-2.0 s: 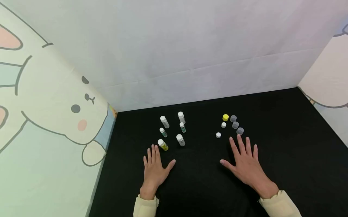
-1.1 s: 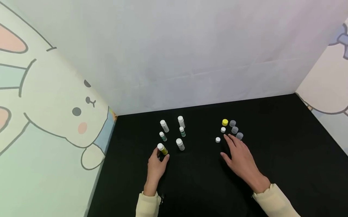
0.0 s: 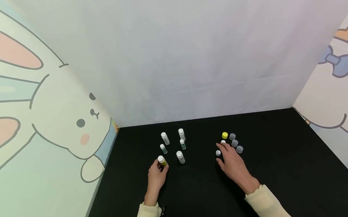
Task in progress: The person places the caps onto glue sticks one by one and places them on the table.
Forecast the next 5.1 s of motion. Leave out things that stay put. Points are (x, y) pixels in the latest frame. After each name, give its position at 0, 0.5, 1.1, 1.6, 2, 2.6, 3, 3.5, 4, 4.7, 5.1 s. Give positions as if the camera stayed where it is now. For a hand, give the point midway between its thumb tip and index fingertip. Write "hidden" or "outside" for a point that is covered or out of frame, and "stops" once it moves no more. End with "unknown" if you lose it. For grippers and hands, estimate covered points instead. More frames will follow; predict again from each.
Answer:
yellow glue stick: (163, 161) (163, 161) (162, 161) (163, 162) (163, 162) (163, 163) (165, 163) (168, 164) (177, 166) (185, 167) (187, 168)
yellow cap: (225, 136) (225, 136) (225, 136) (225, 136) (225, 136) (225, 136) (223, 136) (224, 136) (222, 137) (215, 144) (208, 149)
left hand: (164, 164) (165, 165) (166, 166) (166, 167) (166, 167) (166, 166) (168, 167) (172, 169) (181, 171) (190, 171) (191, 172)
right hand: (219, 153) (217, 153) (217, 157) (218, 155) (224, 150) (226, 136) (225, 137) (226, 136) (224, 139) (216, 146) (208, 152)

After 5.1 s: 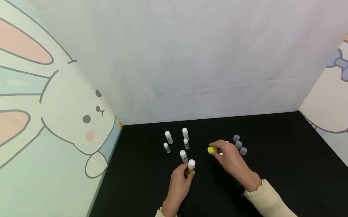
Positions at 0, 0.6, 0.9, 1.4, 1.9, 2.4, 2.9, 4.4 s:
yellow glue stick: (191, 167) (193, 169) (193, 169) (194, 171) (195, 172) (195, 174) stops
yellow cap: (212, 149) (204, 159) (201, 162) (200, 164) (200, 165) (200, 169) (199, 171) (197, 172)
left hand: (195, 171) (196, 173) (197, 173) (198, 174) (200, 174) (200, 175) (201, 177) (197, 178)
right hand: (212, 152) (203, 162) (201, 165) (199, 168) (200, 168) (199, 172) (199, 174) (198, 177)

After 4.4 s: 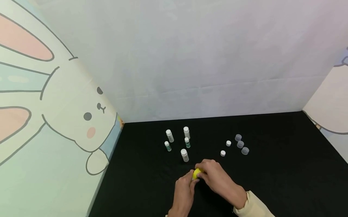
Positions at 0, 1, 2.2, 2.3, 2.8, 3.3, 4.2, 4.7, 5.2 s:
yellow glue stick: (195, 176) (194, 176) (191, 176) (191, 176) (179, 180) (169, 181) (161, 180) stops
yellow cap: (197, 172) (199, 170) (196, 171) (194, 170) (183, 172) (171, 172) (162, 172) stops
left hand: (198, 178) (201, 179) (195, 178) (193, 178) (183, 181) (170, 184) (162, 182) (162, 183) (161, 180)
right hand: (198, 176) (197, 175) (192, 176) (191, 175) (180, 174) (169, 175) (160, 174) (159, 175) (162, 174)

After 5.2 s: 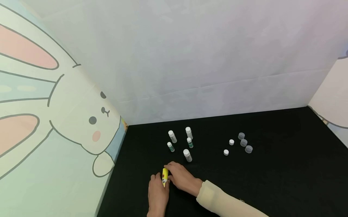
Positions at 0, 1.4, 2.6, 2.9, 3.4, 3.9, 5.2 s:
white glue stick: (188, 156) (188, 156) (187, 156) (188, 156) (188, 157) (191, 158) (200, 162)
clear plastic cap: (249, 149) (249, 149) (249, 149) (248, 149) (249, 149) (249, 149) (218, 155)
left hand: (165, 181) (184, 161) (190, 157) (191, 158) (191, 158) (193, 160) (204, 164)
right hand: (166, 174) (209, 162) (252, 151) (252, 151) (251, 150) (250, 150) (219, 156)

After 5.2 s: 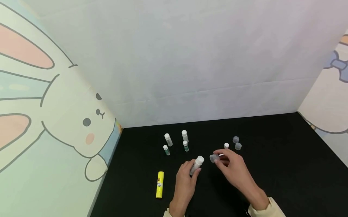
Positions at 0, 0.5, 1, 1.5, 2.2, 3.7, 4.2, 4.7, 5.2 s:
white glue stick: (196, 165) (198, 167) (198, 168) (198, 170) (198, 174) (190, 177) (183, 178) (178, 180) (175, 182)
clear plastic cap: (214, 158) (209, 160) (208, 161) (206, 164) (205, 168) (194, 170) (186, 170) (180, 172) (175, 174)
left hand: (200, 167) (202, 169) (202, 170) (202, 172) (202, 175) (193, 178) (185, 180) (179, 184) (175, 187)
right hand: (216, 159) (210, 161) (209, 162) (207, 165) (204, 169) (193, 173) (184, 171) (178, 174) (172, 178)

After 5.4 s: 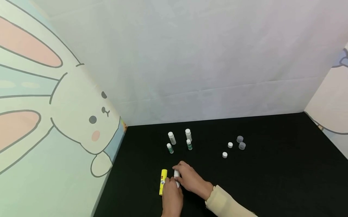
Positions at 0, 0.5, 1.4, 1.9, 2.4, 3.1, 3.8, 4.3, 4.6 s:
white glue stick: (177, 180) (175, 182) (173, 183) stops
left hand: (178, 187) (176, 188) (174, 188) (173, 188) (173, 187) (179, 176) (186, 160) (187, 152) (187, 150)
right hand: (174, 177) (172, 177) (169, 177) (169, 178) (170, 177) (184, 171) (205, 158) (216, 153) (220, 153)

